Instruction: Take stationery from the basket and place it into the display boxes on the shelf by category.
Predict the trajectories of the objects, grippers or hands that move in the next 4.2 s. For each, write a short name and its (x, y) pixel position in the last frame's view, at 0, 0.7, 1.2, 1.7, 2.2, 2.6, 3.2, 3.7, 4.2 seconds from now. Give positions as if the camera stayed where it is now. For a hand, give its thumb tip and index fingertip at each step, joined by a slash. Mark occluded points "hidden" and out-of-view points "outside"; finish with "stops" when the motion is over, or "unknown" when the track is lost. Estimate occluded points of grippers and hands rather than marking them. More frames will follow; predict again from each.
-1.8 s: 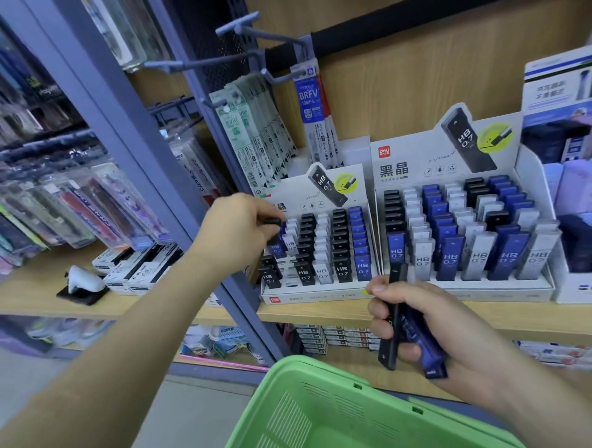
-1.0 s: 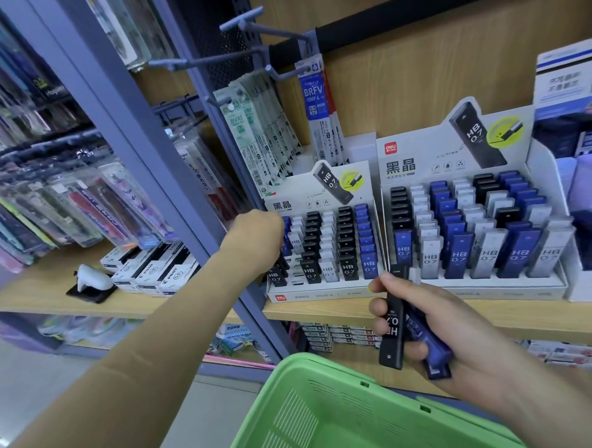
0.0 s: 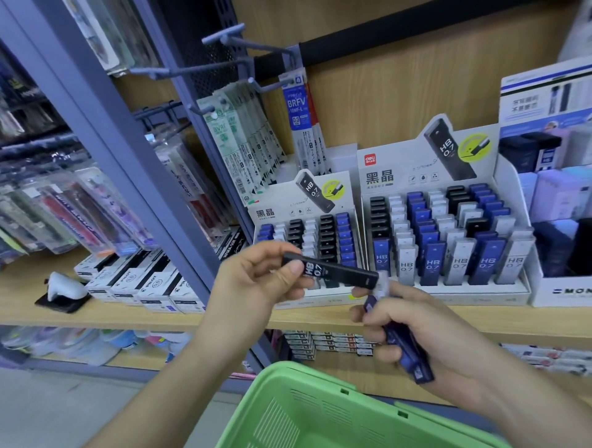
black HB 0.7 pencil lead case: (330, 272) (380, 263) stops
blue HB 0.7 pencil lead case: (393, 331) (511, 286) (472, 285) (426, 292) (266, 232) (272, 262) (266, 252) stops
gray HB 0.7 pencil lead case: (382, 285) (533, 261) (514, 262) (470, 271) (412, 299) (393, 306) (383, 315) (383, 313) (369, 310)
blue HB 0.7 pencil lead case: (416, 362) (591, 331) (549, 336) (498, 339) (447, 348) (438, 356) (432, 361) (430, 359) (426, 349)
left hand: (300, 263)/(304, 252) (371, 247)/(385, 233) (384, 238)/(387, 237) (446, 324)/(422, 298) (268, 224)/(278, 215) (267, 248)/(272, 240) (249, 238)/(261, 236) (241, 241)/(254, 240) (237, 244)/(256, 241)
right hand: (359, 327)/(347, 302) (497, 273)/(470, 279) (465, 278)/(454, 278) (418, 295)/(421, 298) (397, 271)/(369, 291) (383, 286)/(355, 295) (368, 308)/(359, 319) (370, 310)/(354, 325) (363, 321)/(343, 313)

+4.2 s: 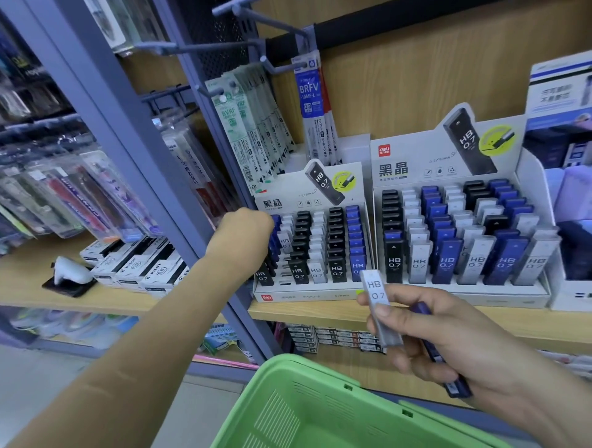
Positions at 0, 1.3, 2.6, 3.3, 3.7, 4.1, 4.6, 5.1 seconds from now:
gray HB 0.7 pencil lead case: (381, 308) (279, 247) (283, 245) hidden hidden hidden hidden hidden
blue HB 0.7 pencil lead case: (440, 350) (394, 328) (364, 300) (278, 266) (279, 271) (281, 272) hidden hidden
left hand: (243, 234)/(262, 231) (269, 228)/(277, 224) (356, 314)/(349, 292) (278, 258)/(284, 249) (275, 256)/(286, 253) (278, 259)/(285, 254) (350, 220)/(357, 219) (392, 222)/(397, 220)
right hand: (374, 319)/(352, 309) (383, 333)/(363, 284) (386, 322)/(385, 281) (361, 323)/(341, 291) (375, 346)/(355, 307) (383, 358)/(355, 314) (406, 314)/(381, 293) (543, 234)/(518, 212)

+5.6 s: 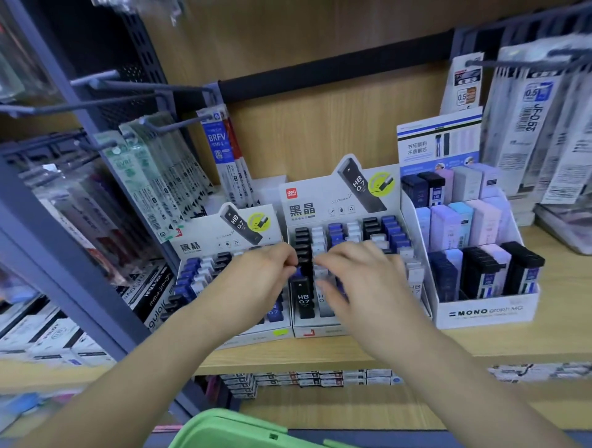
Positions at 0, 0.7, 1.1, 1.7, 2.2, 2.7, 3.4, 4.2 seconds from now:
blue HB 0.7 pencil lead case: (296, 272) (303, 239) (437, 201) (409, 220) (388, 249) (387, 262) stops
black HB 0.7 pencil lead case: hidden hidden hidden (353, 210) (282, 238) (286, 246) (296, 274) (303, 280)
left hand: (294, 263)/(296, 261) (283, 211)/(295, 200) (385, 243)/(390, 239) (332, 187)/(347, 182) (262, 220)/(272, 210) (269, 226)/(274, 218) (292, 268)/(299, 260) (304, 284)/(309, 274)
right hand: (320, 286)/(317, 271) (320, 267)/(318, 228) (433, 200)/(457, 143) (420, 203)/(419, 182) (384, 240)/(378, 233) (386, 249)/(373, 247) (370, 248)/(349, 245) (423, 274)/(409, 260)

